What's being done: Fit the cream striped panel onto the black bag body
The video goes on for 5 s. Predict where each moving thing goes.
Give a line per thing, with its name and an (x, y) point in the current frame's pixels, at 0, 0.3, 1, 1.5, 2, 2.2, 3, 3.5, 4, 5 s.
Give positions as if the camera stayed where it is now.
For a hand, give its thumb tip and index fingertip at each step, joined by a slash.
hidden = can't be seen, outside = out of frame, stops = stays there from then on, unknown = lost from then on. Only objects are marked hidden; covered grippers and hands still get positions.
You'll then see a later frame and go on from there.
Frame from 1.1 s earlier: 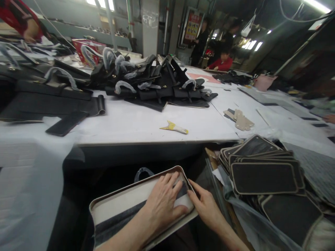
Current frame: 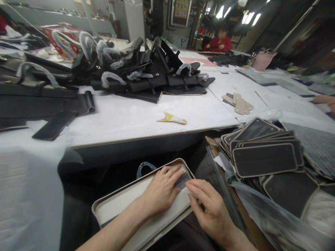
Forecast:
cream panel with dark stripe: (144, 202) (146, 210) (154, 210) (152, 208) (153, 205) (151, 205) (155, 191) (150, 197) (146, 204) (142, 206)
black bag body with wrapped handle: (149, 172) (148, 170) (151, 172) (153, 174) (158, 171) (156, 172) (151, 172) (152, 171) (152, 170) (147, 173)
left hand: (177, 190)/(184, 174) (176, 178)/(184, 172) (179, 179)/(187, 171) (182, 181)/(186, 173) (184, 179)/(186, 173) (181, 181)/(186, 175) (188, 188)/(189, 176) unknown
right hand: (193, 196)/(185, 187) (185, 211)/(177, 201) (192, 210)/(177, 198) (187, 217)/(177, 197) (191, 214)/(179, 197) (191, 216)/(179, 198) (188, 166)/(185, 169) unknown

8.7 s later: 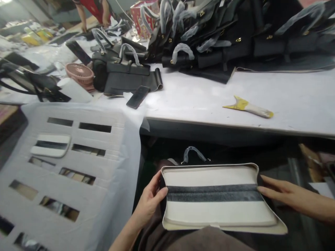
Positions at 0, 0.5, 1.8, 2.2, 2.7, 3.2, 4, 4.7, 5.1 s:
black bag body with wrapped handle: (196, 162) (199, 161) (195, 161) (193, 163) (189, 165) (185, 164) (181, 162) (181, 161) (188, 161)
left hand: (167, 187)/(163, 169) (168, 185)/(161, 164) (171, 171)/(169, 157) (161, 210)/(155, 183) (166, 205)/(158, 184) (156, 191)/(160, 176) (152, 182)/(160, 170) (151, 191)/(155, 176) (159, 185)/(152, 170)

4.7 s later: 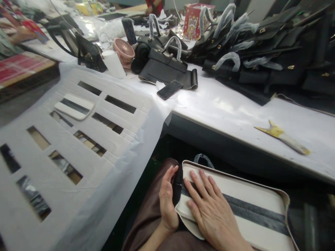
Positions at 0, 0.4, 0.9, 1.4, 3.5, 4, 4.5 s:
cream panel with dark stripe: (234, 206) (234, 210) (240, 211) (239, 212) (234, 196) (234, 194) (233, 203)
black bag body with wrapped handle: (203, 165) (210, 167) (228, 175) (238, 175) (235, 174) stops
left hand: (166, 183)/(171, 169) (179, 180)/(175, 163) (211, 204)/(221, 192) (231, 210)/(241, 196) (258, 207)/(260, 201) (261, 207)/(263, 201) (270, 216)/(264, 202)
right hand: (190, 200)/(184, 180) (192, 198)/(186, 176) (215, 210)/(203, 177) (242, 195)/(236, 182) unknown

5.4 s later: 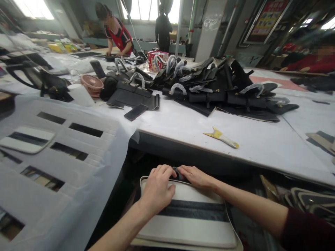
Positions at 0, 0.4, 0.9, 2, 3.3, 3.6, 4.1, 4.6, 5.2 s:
cream panel with dark stripe: (183, 211) (182, 212) (179, 210) (176, 209) (168, 208) (172, 206) (182, 210) stops
black bag body with wrapped handle: (179, 178) (177, 179) (168, 176) (160, 175) (137, 202) (138, 202) (162, 180) (173, 181) (167, 173)
left hand: (173, 185)/(178, 182) (170, 185)/(174, 183) (166, 185)/(168, 182) (152, 186)/(154, 180) (144, 179)/(146, 190) (148, 178)/(147, 188) (155, 182)/(153, 178) (155, 183)/(155, 184) (158, 184)/(156, 185)
right hand: (179, 169)/(180, 178) (179, 172)/(177, 176) (167, 175)/(167, 182) (157, 176)/(152, 175) (146, 178)/(144, 177) (146, 180)/(143, 176) (169, 183)/(163, 174) (198, 184)/(191, 179) (160, 179)/(156, 177)

